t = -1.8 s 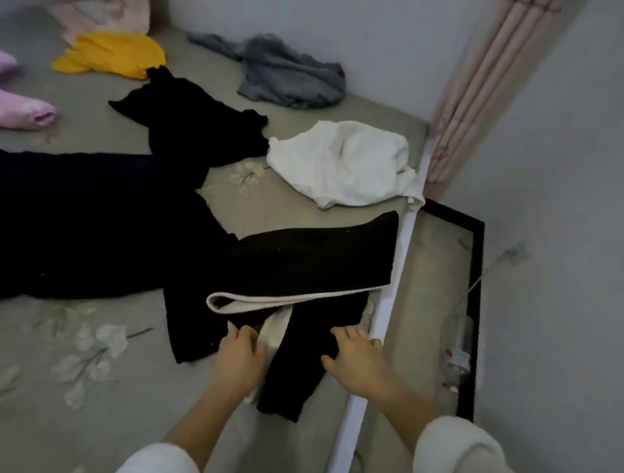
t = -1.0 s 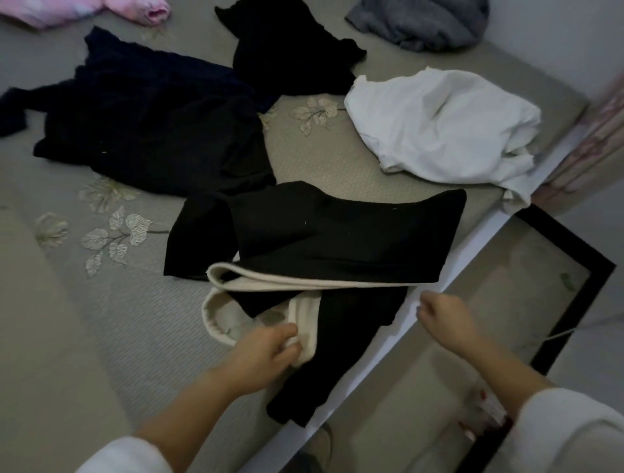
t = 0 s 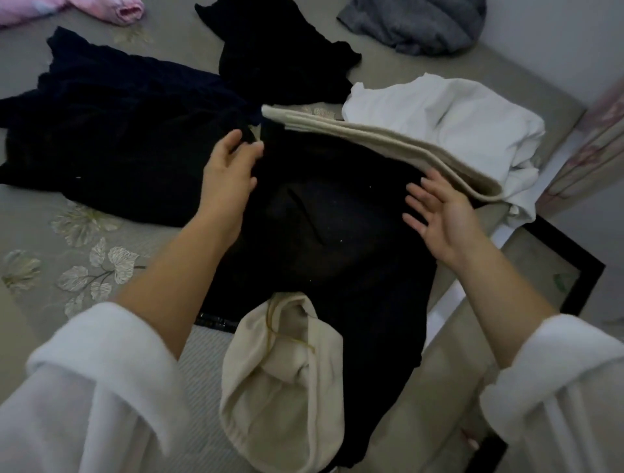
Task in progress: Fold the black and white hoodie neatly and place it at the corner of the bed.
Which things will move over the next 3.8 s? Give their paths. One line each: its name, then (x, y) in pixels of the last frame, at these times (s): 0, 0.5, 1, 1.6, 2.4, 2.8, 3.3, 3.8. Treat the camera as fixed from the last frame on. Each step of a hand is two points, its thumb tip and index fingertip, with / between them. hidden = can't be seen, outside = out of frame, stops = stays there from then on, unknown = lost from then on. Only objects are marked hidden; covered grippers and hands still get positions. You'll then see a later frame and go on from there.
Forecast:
black hoodie with cream hood: (327, 258) (327, 270) (336, 275) (340, 279) (361, 280) (420, 280) hidden hidden
left hand: (261, 144)/(249, 131) (282, 328)/(257, 309) (288, 373)/(291, 388) (283, 319)/(290, 329) (317, 342)/(333, 350) (266, 309)/(274, 300) unknown
right hand: (420, 182)/(418, 168) (359, 344)/(375, 323) (434, 338)/(448, 345) (386, 342)/(389, 352) (560, 241)/(536, 234) outside unknown

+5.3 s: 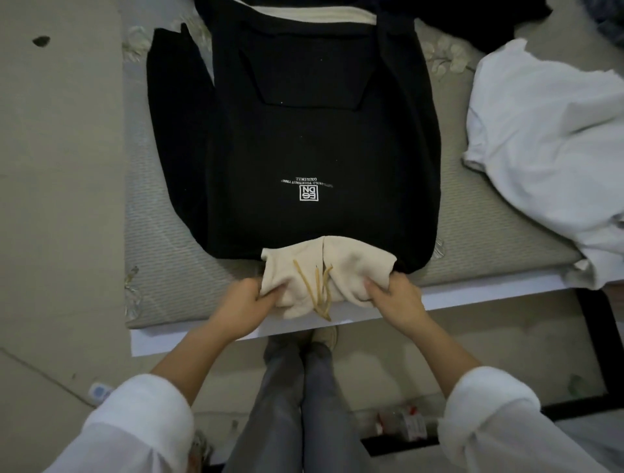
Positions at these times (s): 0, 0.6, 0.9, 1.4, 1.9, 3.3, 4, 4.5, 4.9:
black hoodie with cream hood: (312, 156) (310, 167) (309, 149) (306, 137) (315, 157) (310, 162) (314, 167) (329, 169) (327, 164)
left hand: (283, 283)/(277, 296) (288, 362)/(280, 345) (263, 227)/(272, 234) (280, 252)/(297, 208) (282, 274)/(296, 252) (317, 201)/(320, 170) (342, 222)/(336, 175) (350, 225)/(338, 177) (351, 225)/(339, 177)
right hand: (365, 279)/(371, 277) (372, 337)/(368, 343) (389, 241)/(387, 248) (337, 257)/(344, 217) (371, 267)/(355, 255) (346, 192)/(341, 183) (424, 152)/(427, 160) (447, 156)/(472, 148) (483, 95)/(485, 122)

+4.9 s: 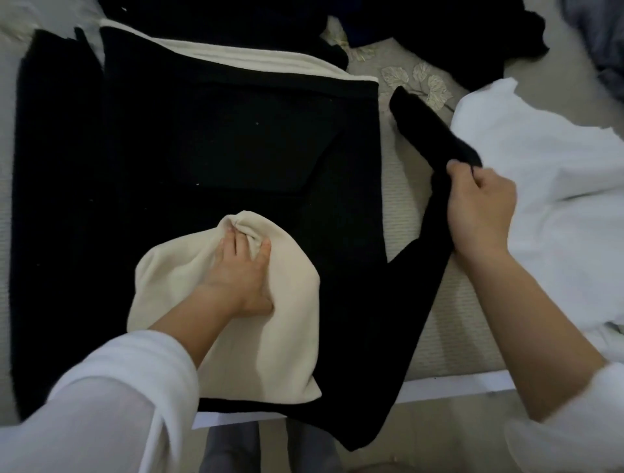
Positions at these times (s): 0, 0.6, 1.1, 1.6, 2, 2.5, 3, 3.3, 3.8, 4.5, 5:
black hoodie with cream hood: (239, 224) (228, 212) (223, 211) (216, 224) (206, 228) (198, 224) (216, 221) (215, 212) (211, 217) (183, 231) (181, 233)
left hand: (274, 301)/(268, 232) (213, 191)/(212, 175) (233, 162)/(213, 133) (14, 193)/(3, 165) (22, 218)/outside (54, 195)/(52, 165) (78, 164)/(86, 171) (110, 102)/(123, 115) (60, 113)/(49, 82) outside (19, 188)/(21, 209)
right hand: (454, 159)/(453, 198) (283, 237)/(290, 212) (257, 253)/(267, 218) (155, 246)/(168, 195) (133, 264)/(151, 221) (135, 258)/(152, 222) (153, 235)/(164, 206) (153, 232)/(161, 198) (157, 232)/(168, 188) (155, 237)/(170, 200) (183, 215)/(181, 207)

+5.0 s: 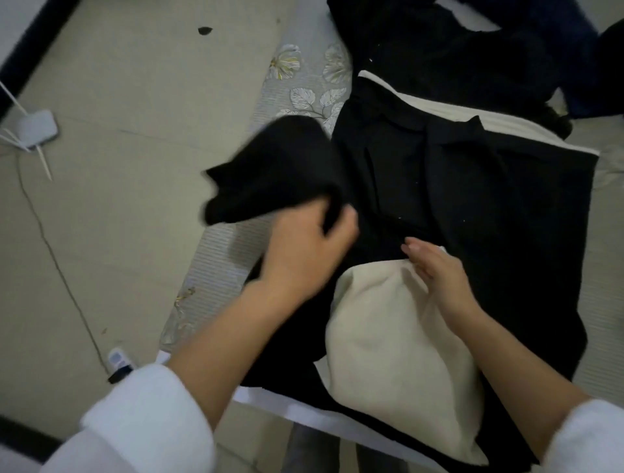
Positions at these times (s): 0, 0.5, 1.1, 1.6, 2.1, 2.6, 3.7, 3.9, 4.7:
black hoodie with cream hood: (429, 268) (431, 277) (419, 268) (420, 267) (423, 268) (423, 279) (446, 310) (446, 287) (430, 266)
left hand: (349, 207)/(334, 219) (350, 332)/(351, 286) (373, 326)/(371, 294) (384, 297)/(375, 256) (378, 359)/(386, 304) (340, 378)/(382, 353) (414, 279)/(430, 274) (419, 209)/(427, 201) (423, 250)/(434, 221)
right hand: (409, 247)/(401, 238) (392, 258)/(438, 216) (497, 242)/(501, 240) (429, 251)/(452, 219) (437, 378)/(459, 328) (445, 435)/(442, 378) (565, 349)/(542, 314) (562, 273)/(544, 239) (484, 248)/(507, 222)

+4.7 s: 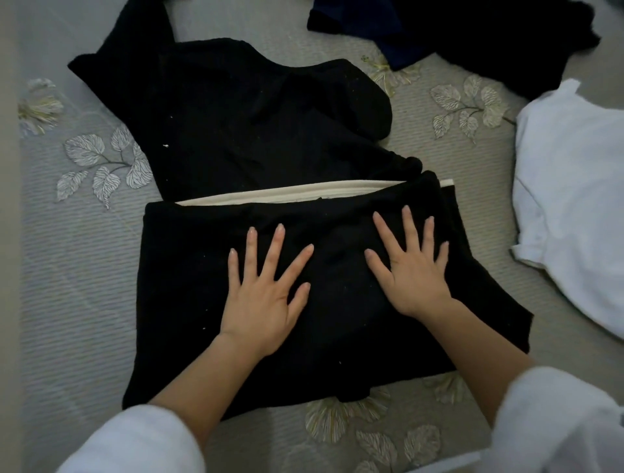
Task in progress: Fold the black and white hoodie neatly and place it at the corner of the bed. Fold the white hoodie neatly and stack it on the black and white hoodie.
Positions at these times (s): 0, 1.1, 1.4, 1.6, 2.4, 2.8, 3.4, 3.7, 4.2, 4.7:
black hoodie with cream hood: (322, 297) (337, 308) (403, 395) outside outside outside outside outside outside outside
left hand: (306, 286)/(305, 245) (212, 336)/(206, 340) (347, 421)/(328, 400) outside outside outside outside outside outside outside
right hand: (366, 251)/(377, 212) (465, 308)/(476, 274) (569, 437)/(555, 370) outside outside outside outside outside outside outside

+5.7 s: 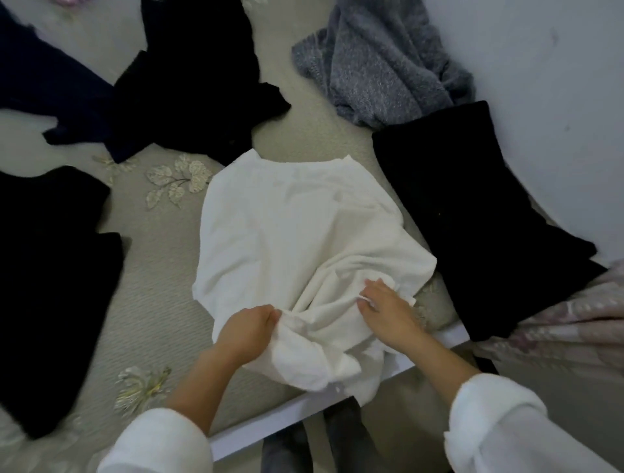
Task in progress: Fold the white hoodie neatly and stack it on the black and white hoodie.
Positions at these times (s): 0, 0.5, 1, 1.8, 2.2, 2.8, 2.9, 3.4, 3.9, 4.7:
white printed sweatshirt: (312, 263) (288, 289) (284, 271) (263, 307) (209, 271) hidden outside (168, 221) (218, 263) (225, 259)
left hand: (277, 307)/(273, 326) (230, 259)/(237, 254) (214, 237)/(202, 212) (118, 240)/(122, 265) outside unknown
right hand: (358, 299)/(356, 302) (338, 245)/(336, 245) (345, 206)/(365, 189) (378, 205)/(382, 210) outside unknown

